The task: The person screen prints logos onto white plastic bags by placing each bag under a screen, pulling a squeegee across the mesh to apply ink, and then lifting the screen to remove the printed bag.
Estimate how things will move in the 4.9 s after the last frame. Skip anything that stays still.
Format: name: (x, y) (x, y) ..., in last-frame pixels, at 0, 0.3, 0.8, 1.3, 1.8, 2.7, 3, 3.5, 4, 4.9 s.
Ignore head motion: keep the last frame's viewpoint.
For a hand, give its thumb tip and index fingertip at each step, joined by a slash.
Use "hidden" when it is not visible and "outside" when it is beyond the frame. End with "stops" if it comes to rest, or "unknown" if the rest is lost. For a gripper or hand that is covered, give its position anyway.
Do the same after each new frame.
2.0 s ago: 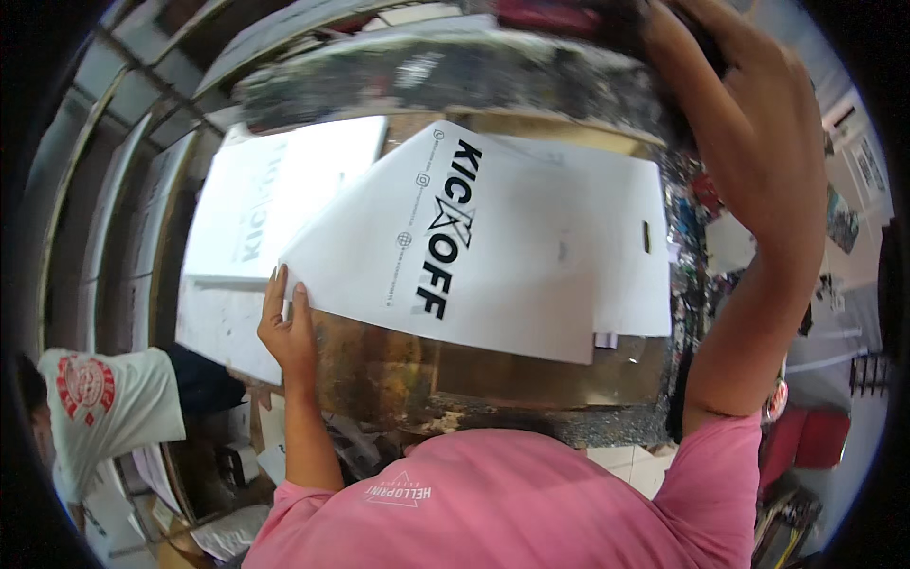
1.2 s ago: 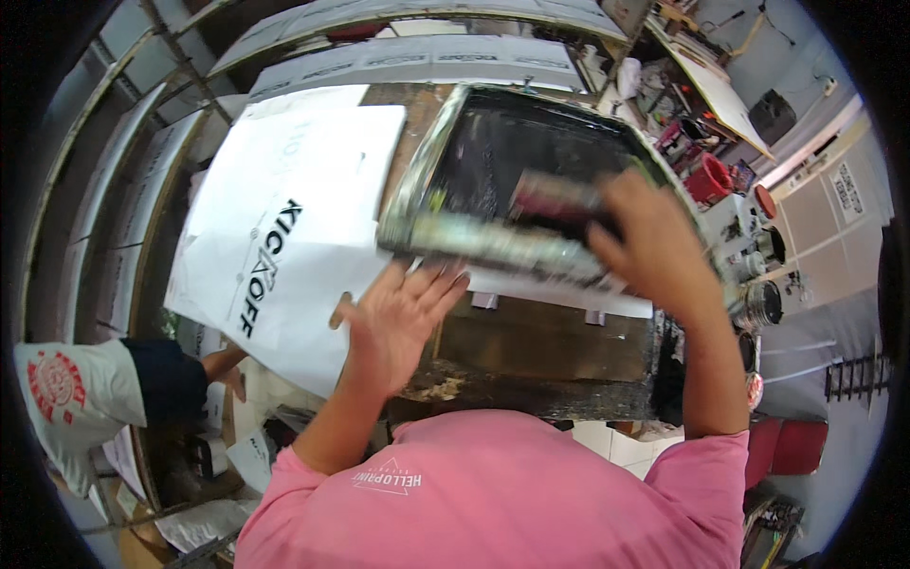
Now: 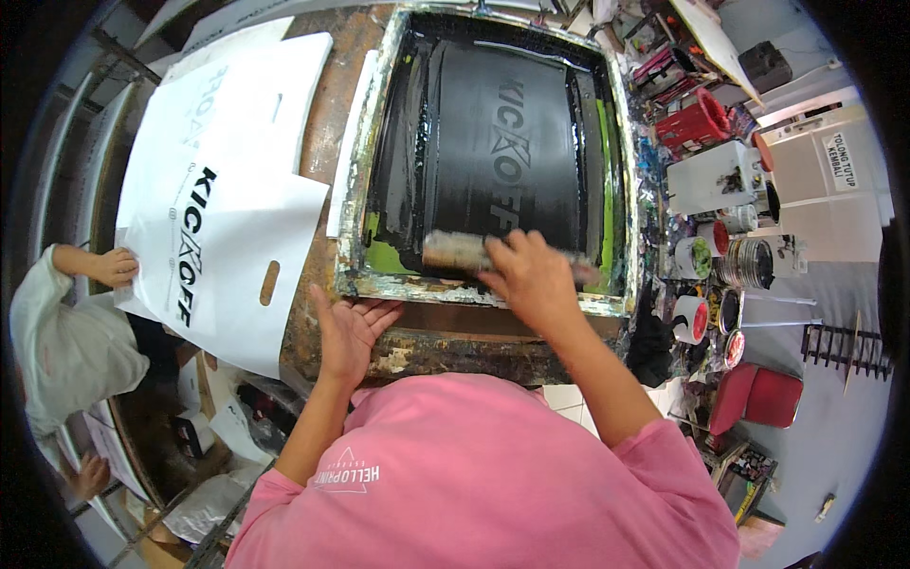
wooden-handled squeegee: (509, 259) (512, 271) (589, 38) outside outside (520, 246) (505, 265) (518, 76) (540, 264) (593, 117)
ink-stained printing screen frame: (498, 159) (503, 161) (473, 63) outside outside (500, 147) (500, 151) (492, 151) (514, 143) outside
white plastic bag: hidden hidden (475, 180) (483, 155) (470, 143) (239, 198) stops
left hand: (309, 285)/(369, 277) (315, 279)/(374, 266) (437, 264)/(386, 201) (446, 255)/(379, 206) (341, 181)/(316, 147) (275, 279)/(374, 250) (318, 279)/(381, 280) (312, 284)/(380, 283) (318, 290)/(380, 277) (453, 225)/(410, 167)
right hand: (488, 267)/(498, 242) (489, 285)/(508, 262) (605, 57)/(641, 31) outside outside (512, 261)/(527, 230) (482, 290)/(484, 255) (490, 81)/(504, 70) (510, 279)/(528, 254) outside

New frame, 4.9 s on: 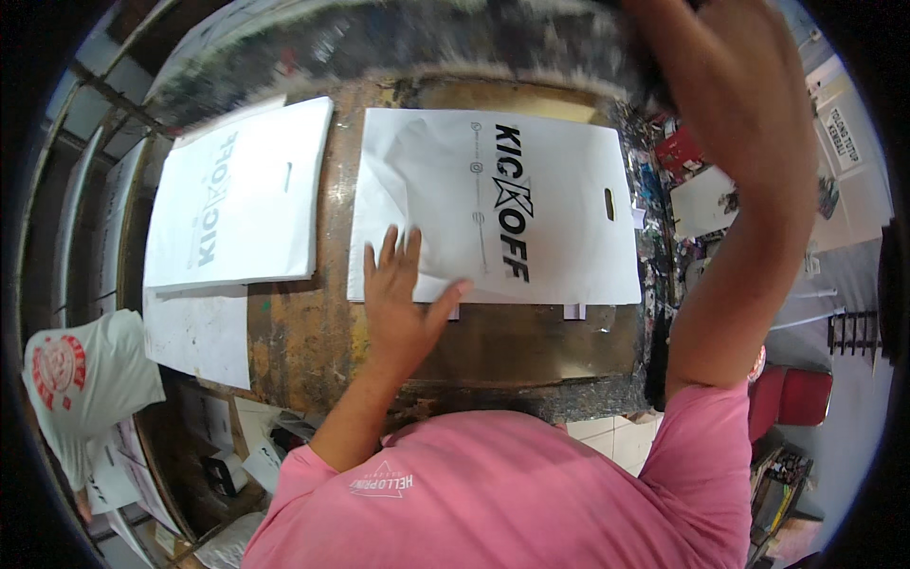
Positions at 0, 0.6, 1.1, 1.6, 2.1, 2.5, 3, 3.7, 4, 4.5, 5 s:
wooden-handled squeegee: (567, 181) (576, 4) (561, 151) (511, 102) (513, 199) (523, 303) (553, 254) (561, 71) outside (551, 55) (515, 326)
ink-stained printing screen frame: (455, 40) (416, 76) (487, 165) (491, 204) (495, 218) (502, 204) (499, 226) (424, 41) (403, 52) (432, 106) (500, 202)
white plastic bag: (495, 206) (342, 250) (237, 302) (237, 302) (237, 302) (237, 302) (237, 302) hidden hidden hidden hidden
white plastic bag: hidden (511, 226) (511, 226) (511, 226) (511, 226) (511, 226) (511, 226) (507, 198) (410, 225) (245, 265) (241, 259)
left hand: (459, 285)/(413, 233) (228, 320)/(213, 304) (309, 391)/(338, 266) (346, 342)/(402, 336) (345, 344)/(398, 340) (339, 342)/(388, 337) (304, 404)/(367, 308) (410, 221)/(393, 191) (264, 278)/(248, 254) (192, 286)/(152, 284) (331, 342)/(396, 333)
right hand: outside/(614, 2) outside (564, 172)/(608, 89) (498, 107)/(490, 91) (493, 209)/(498, 188) (501, 317)/(513, 295) (522, 277)/(554, 235) outside/(596, 15) outside (563, 56)/outside (491, 346)/(497, 314)

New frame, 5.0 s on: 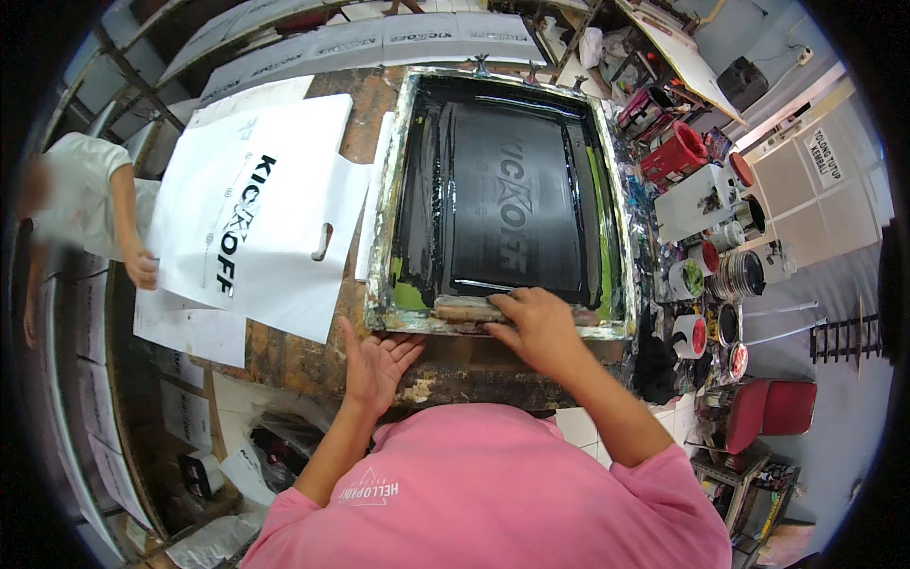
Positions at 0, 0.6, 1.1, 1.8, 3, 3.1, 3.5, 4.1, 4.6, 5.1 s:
wooden-handled squeegee: (515, 312) (509, 141) (532, 290) (585, 70) (584, 41) (586, 44) (539, 258) (514, 109) (518, 256) (528, 305)
ink-stained printing screen frame: (505, 199) (496, 208) (506, 199) (511, 117) (468, 76) (474, 75) (511, 187) (494, 207) (501, 208) (511, 209)
white plastic bag: hidden hidden hidden (500, 220) (311, 242) (272, 237) (264, 236) stops
left hand: (338, 319)/(398, 319) (336, 328)/(392, 332) (349, 321)/(398, 318) (445, 305)/(400, 252) (187, 261)/(173, 249) (163, 258)/(141, 250) (311, 302)/(399, 274) (354, 327)/(400, 327) (360, 316)/(403, 318) (364, 310)/(406, 308)
right hand: (492, 330)/(498, 300) (483, 151)/(495, 138) (509, 296)/(521, 281) (593, 78)/(616, 64) (600, 49)/(624, 30) (600, 50)/(624, 21) (554, 271)/(541, 224) (495, 110)/(496, 97) (498, 271)/(505, 247) (504, 322)/(517, 298)

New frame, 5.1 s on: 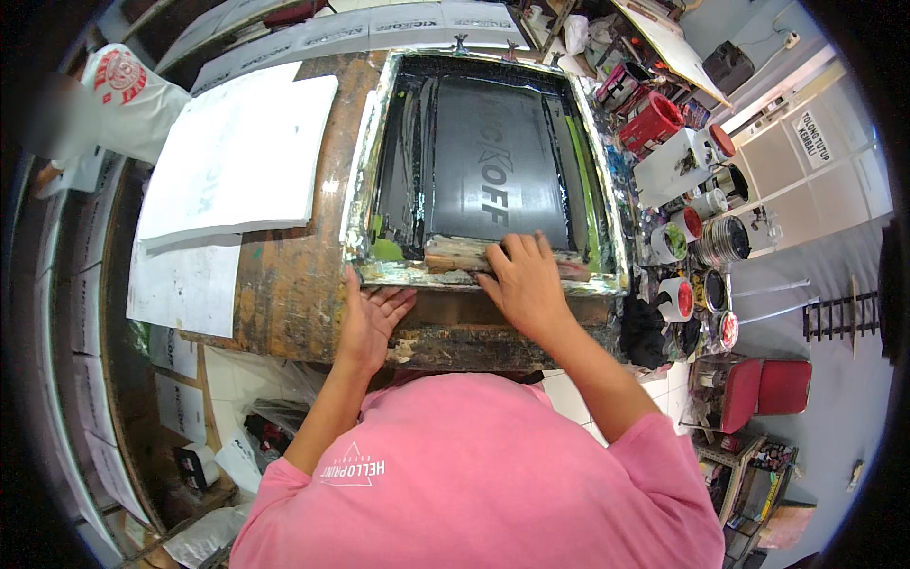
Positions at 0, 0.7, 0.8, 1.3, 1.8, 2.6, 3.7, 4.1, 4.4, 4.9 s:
wooden-handled squeegee: (506, 260) (514, 2) outside (518, 3) (524, 18) (490, 190) (521, 253) (546, 59) outside outside
ink-stained printing screen frame: (486, 168) (454, 42) (452, 18) (452, 39) (452, 57) (476, 171) (492, 162) (500, 91) (476, 24) (449, 1)
white plastic bag: hidden (471, 172) (473, 165) (422, 180) (262, 198) (217, 216) (217, 216) hidden hidden hidden
white plastic bag: hidden hidden hidden (474, 175) (474, 175) (474, 175) (474, 175) (474, 175) (479, 164) (470, 150)
left hand: (346, 269)/(388, 270) (442, 276)/(388, 222) (447, 260)/(393, 209) (280, 207)/(261, 188) (233, 192)/(218, 167) (323, 301)/(378, 310) (304, 284)/(370, 276) (434, 247)/(392, 190) (442, 258)/(388, 216) (431, 216)/(399, 192)
right hand: (483, 277)/(495, 253) outside/(561, 10) outside/(562, 1) outside (530, 21)/outside (474, 208)/(474, 180) (493, 265)/(508, 243) (533, 64)/(571, 62) outside/(578, 4) outside

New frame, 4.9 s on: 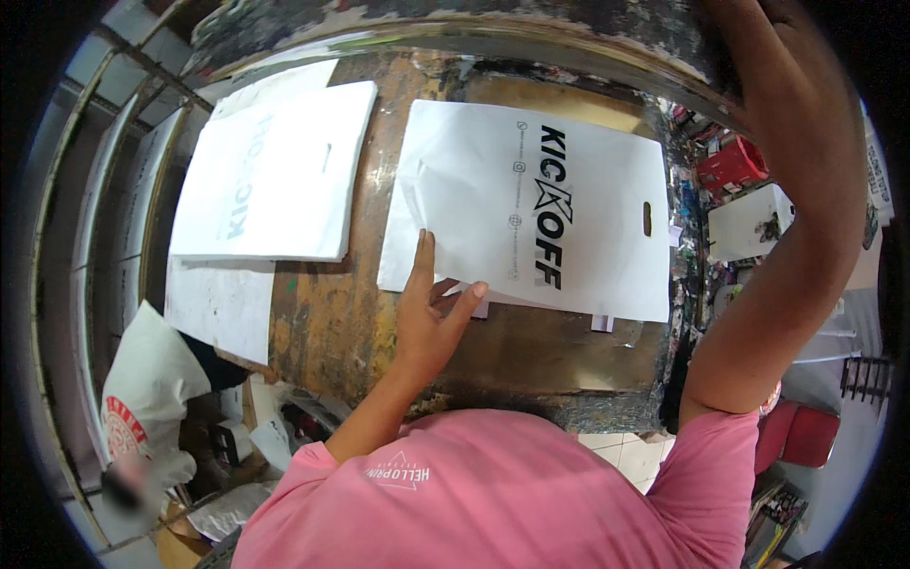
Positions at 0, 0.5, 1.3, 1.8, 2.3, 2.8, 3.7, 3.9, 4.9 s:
wooden-handled squeegee: (642, 15) (640, 5) outside outside (666, 12) (567, 279) (558, 262) (553, 327) (607, 51)
ink-stained printing screen frame: (498, 28) (489, 46) (489, 24) (497, 34) (566, 65) (539, 203) (538, 214) (543, 214) (509, 106)
white plastic bag: (529, 211) (526, 216) (532, 222) (424, 262) (296, 273) (219, 297) stops
white plastic bag: hidden hidden (462, 277) (462, 277) (462, 277) hidden hidden hidden (534, 215)
left hand: (478, 282)/(445, 241) (400, 248)/(373, 228) (438, 162)/(431, 160) (243, 250)/(247, 250) (155, 227)/(140, 222) (347, 327)/(432, 315) (373, 328)/(430, 325) (375, 326)/(428, 319) (495, 316)/(439, 257)
right hand: outside/(698, 9) outside/(701, 58) outside/(697, 22) outside/(720, 42) outside/(699, 46) (569, 300)/(560, 268) (540, 280)/(540, 250) (528, 344)/(536, 317) (666, 49)/(687, 78)

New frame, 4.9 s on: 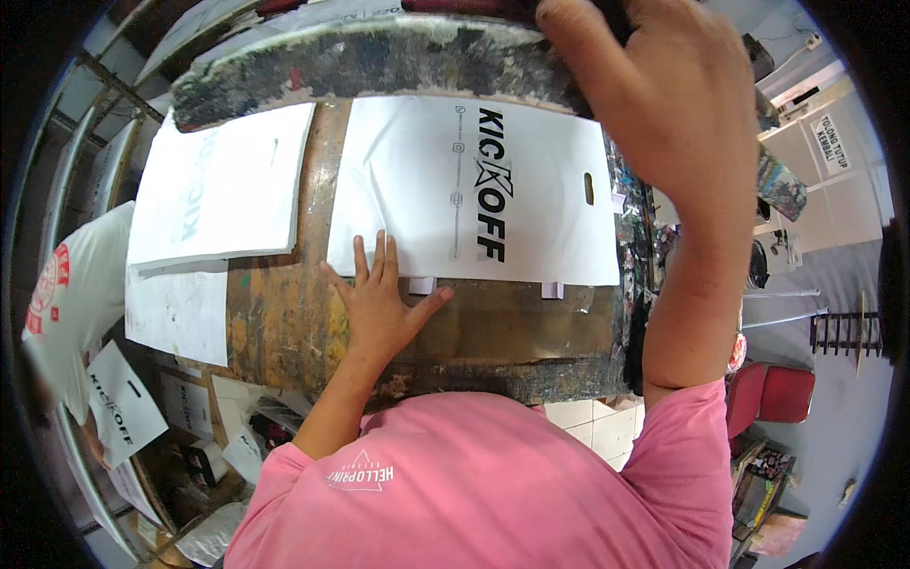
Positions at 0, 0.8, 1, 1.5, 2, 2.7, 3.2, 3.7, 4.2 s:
wooden-handled squeegee: (519, 7) outside (538, 4) (499, 288) (494, 176) (521, 287) (564, 90) (566, 30) outside
ink-stained printing screen frame: (434, 60) (408, 56) (395, 67) (480, 184) (481, 189) (485, 182) (481, 129) (442, 2) (481, 25)
white plastic bag: (476, 192) (301, 225) (239, 242) stops
white plastic bag: hidden (432, 214) (432, 214) (432, 214) (432, 214) (432, 214) (432, 214) (477, 175) (460, 177)
left hand: (445, 291)/(385, 238) (180, 248)/(169, 227) (135, 258)/(121, 242) (306, 312)/(377, 296) (327, 333)/(373, 318) (313, 325)/(371, 304) (432, 295)/(383, 228) (415, 282)/(378, 243) (284, 219)/(283, 187)
right hand: outside/(597, 26) (576, 1)/outside (557, 16)/outside (490, 308)/(497, 281) (474, 192)/(479, 167) (492, 301)/(506, 276) (559, 104)/(596, 97) outside outside

